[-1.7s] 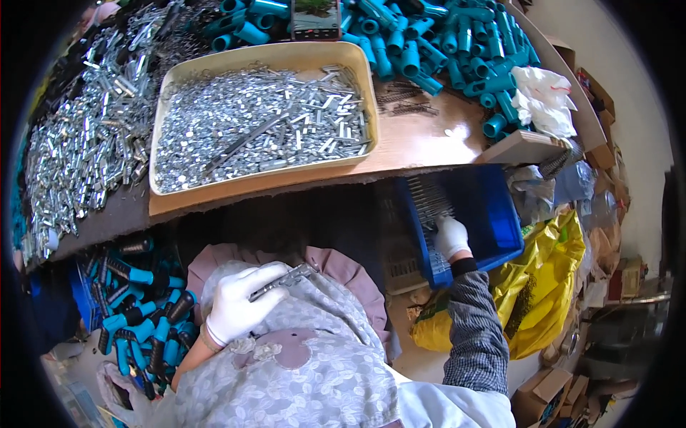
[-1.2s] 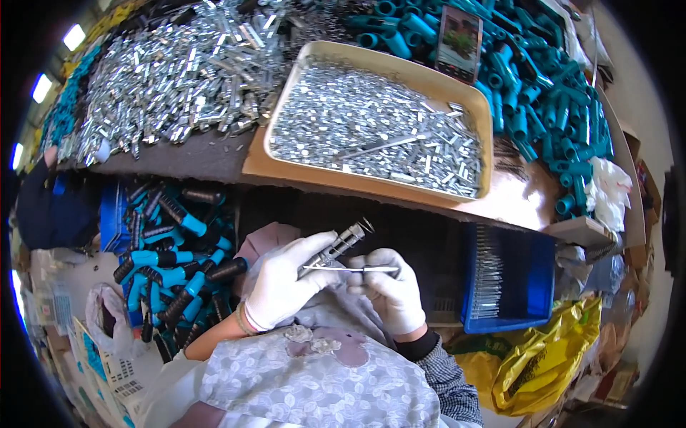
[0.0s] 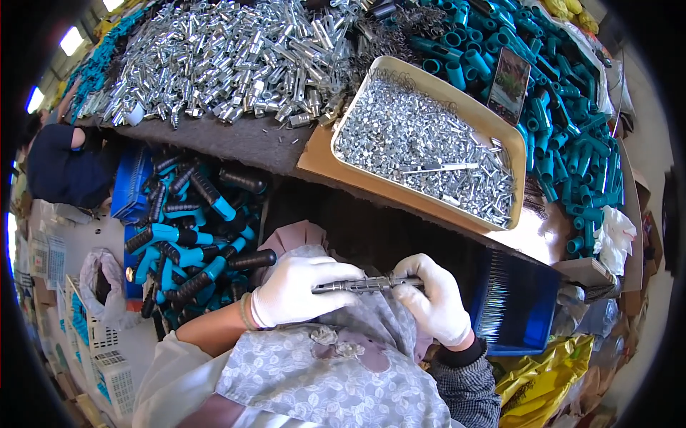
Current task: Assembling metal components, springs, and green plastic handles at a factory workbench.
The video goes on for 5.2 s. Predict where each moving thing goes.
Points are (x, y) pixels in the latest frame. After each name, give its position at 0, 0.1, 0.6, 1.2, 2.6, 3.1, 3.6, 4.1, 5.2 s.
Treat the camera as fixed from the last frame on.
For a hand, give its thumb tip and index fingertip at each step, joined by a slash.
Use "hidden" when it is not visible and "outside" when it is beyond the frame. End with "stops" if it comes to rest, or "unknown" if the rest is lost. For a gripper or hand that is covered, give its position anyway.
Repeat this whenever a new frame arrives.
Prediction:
silver metal valve body: (354, 286) (353, 291) (356, 275) (359, 267) (363, 287) (343, 304) (403, 292) (389, 274) hidden
teal plastic sleeve: hidden hidden hidden hidden (420, 289) (376, 306) (400, 292) (386, 275) (375, 285)
left hand: (348, 304)/(353, 277) (345, 307)/(352, 283) (352, 292)/(355, 264) (353, 281)/(357, 257) (360, 300)/(367, 278) (362, 330)/(378, 292) (384, 312)/(402, 277) (373, 299)/(384, 263) (367, 303)/(378, 275)
right hand: (396, 293)/(398, 280) (387, 297)/(394, 282) (408, 292)/(407, 269) (500, 219)/(500, 204) (426, 300)/(424, 279) (385, 310)/(380, 279) (463, 200)/(462, 198) (481, 177)/(482, 174) (383, 295)/(389, 278)

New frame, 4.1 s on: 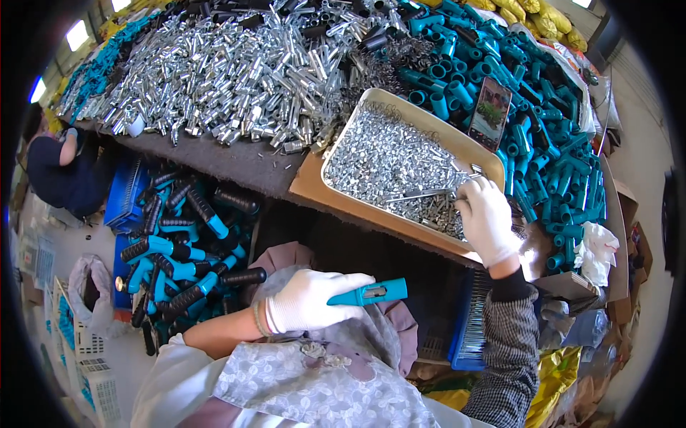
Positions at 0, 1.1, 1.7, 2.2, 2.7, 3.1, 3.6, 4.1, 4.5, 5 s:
silver metal valve body: (373, 292) hidden hidden hidden hidden hidden hidden hidden (329, 294) (300, 289)
teal plastic sleeve: (370, 293) (360, 303) (358, 283) (350, 276) (343, 285) (337, 289) (365, 271) (363, 245) (364, 241) (337, 230)
left hand: (358, 315)/(368, 282) (352, 319)/(362, 294) (343, 300)/(350, 267) (339, 294)/(345, 258) (338, 291)/(358, 245) (344, 307)/(346, 255) (344, 287)/(354, 257) (350, 261)/(356, 243) (347, 261)/(357, 240) (312, 249)/(343, 235)
right hand: (460, 201)/(461, 199) (368, 312)/(373, 296) (383, 168)/(391, 162) (404, 165)/(404, 163) (352, 289)/(357, 274) (361, 294)/(355, 277) (401, 171)/(406, 169) (403, 238)/(404, 230) (362, 256)/(368, 248) (325, 242)/(331, 220)

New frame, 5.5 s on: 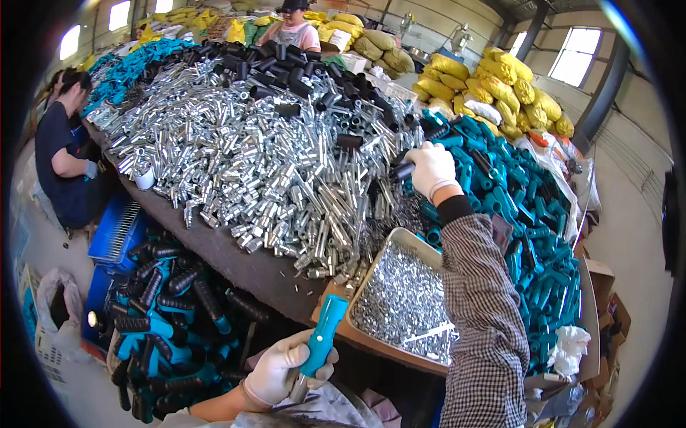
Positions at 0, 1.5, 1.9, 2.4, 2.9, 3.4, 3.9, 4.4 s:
silver metal valve body: (300, 387) outside hidden hidden hidden hidden hidden hidden
teal plastic sleeve: (323, 335) (364, 408) hidden hidden hidden (376, 418) (369, 412) (372, 401)
black grip sleeve: (402, 170) (395, 389) (389, 394) (381, 400) (373, 406) (400, 416) (394, 409) (406, 400)
left hand: (299, 345)/(331, 343) (365, 404)/(373, 395) (340, 405)/(354, 393) (313, 400)/(327, 389) (379, 423)/(379, 389) outside/(403, 406) (392, 426)/(390, 396) (390, 417)/(399, 382)
right hand: (415, 168)/(408, 164) (405, 393)/(407, 362) (380, 347)/(389, 327) (356, 349)/(340, 330) (381, 406)/(390, 392) (502, 345)/(504, 340) (498, 341)/(505, 337) (422, 394)/(424, 387)

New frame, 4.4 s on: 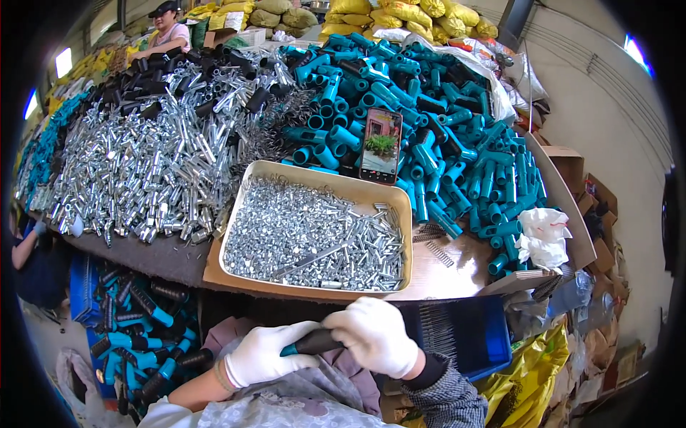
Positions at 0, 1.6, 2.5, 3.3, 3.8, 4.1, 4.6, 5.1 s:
teal plastic sleeve: (289, 350) (264, 316) (264, 363) (234, 382) (246, 375) hidden hidden hidden
black grip sleeve: (317, 342) (255, 322) (291, 353) (275, 379) (270, 373) (271, 383) (257, 357) (245, 349)
teal and black pistol handle: hidden (471, 114) (348, 315) (329, 344) (328, 365) (316, 375) (279, 357) (269, 336)
left hand: (318, 365)/(315, 323) (265, 350)/(269, 312) (292, 377)/(289, 341) (262, 392)/(274, 377) (255, 378)/(249, 361) (262, 383)/(263, 362) (257, 366)/(249, 358) (260, 364)/(253, 349)
right hand: (336, 332)/(329, 322) (459, 120)/(462, 125) (380, 320)/(348, 301) (320, 379)/(293, 384) (357, 343)/(324, 315) (314, 348)/(301, 334) (288, 382)/(271, 372) (285, 394)/(278, 382)

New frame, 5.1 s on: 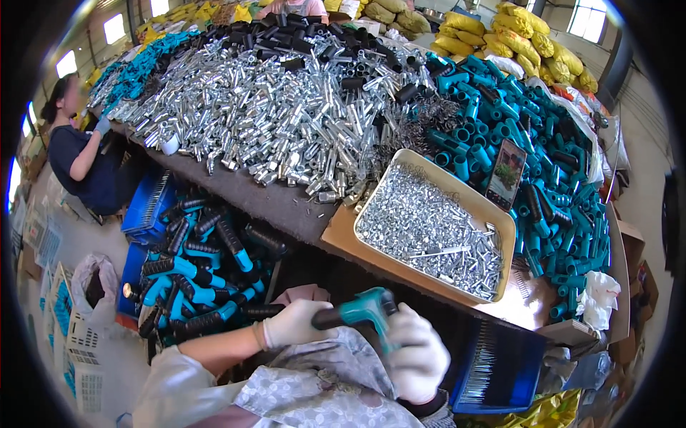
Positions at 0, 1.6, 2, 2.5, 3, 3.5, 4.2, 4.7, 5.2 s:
silver metal valve body: hidden (352, 311) (361, 337) (362, 329) (361, 332) (363, 360) (397, 339) (417, 325) hidden
teal plastic sleeve: hidden (369, 330) (380, 343) (389, 343) (387, 345) (389, 361) (390, 343) (390, 331) hidden
black grip sleeve: (328, 318) hidden hidden hidden hidden hidden hidden (357, 337) hidden
teal and black pistol handle: (373, 312) (438, 345) (439, 347) (439, 350) (445, 348) hidden hidden (315, 345) (343, 330)
left hand: (338, 336)/(334, 320) (336, 291)/(338, 289) (336, 337)/(349, 331) (337, 328)/(346, 313) (334, 347)/(345, 336) (335, 364)/(351, 363) (360, 366)/(370, 355) (323, 351)/(339, 323) (337, 344)/(344, 323)
right hand: (387, 368)/(384, 356) (362, 334)/(368, 305) (366, 348)/(362, 335) (366, 346)/(371, 328) (365, 347)/(372, 328) (376, 369)/(369, 358) (388, 371)/(380, 365) (436, 305)/(426, 312) (359, 290)/(361, 287)

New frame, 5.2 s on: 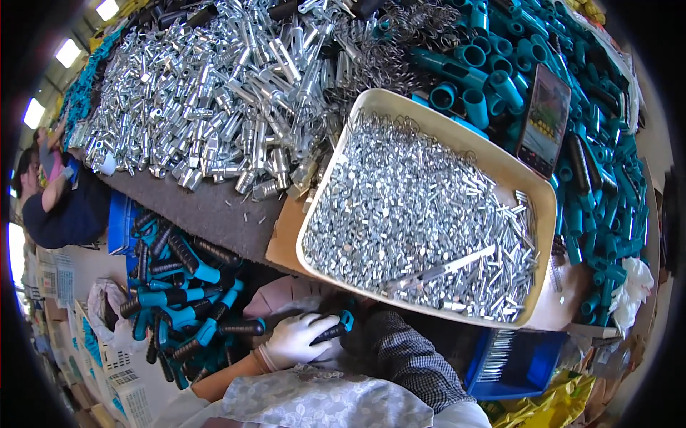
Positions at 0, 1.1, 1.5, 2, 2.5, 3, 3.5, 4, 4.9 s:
teal and black pistol handle: (336, 327) hidden hidden hidden (176, 319) (157, 244) hidden hidden hidden
left hand: (330, 344)/(336, 319) (352, 309)/(349, 290) (351, 312)/(348, 300) (351, 302)/(346, 291) (179, 349)/(161, 306) (165, 259)/(153, 231) (170, 224)/(148, 202) (211, 192)/(213, 176) (227, 102)/(220, 101)
right hand: (359, 255)/(362, 250) (349, 278)/(353, 262) (346, 275)/(347, 266) (344, 274)/(351, 260) (399, 272)/(391, 270) (386, 279)/(378, 280) (370, 282)/(363, 281) (380, 392)/(363, 370) (272, 27)/(280, 27)

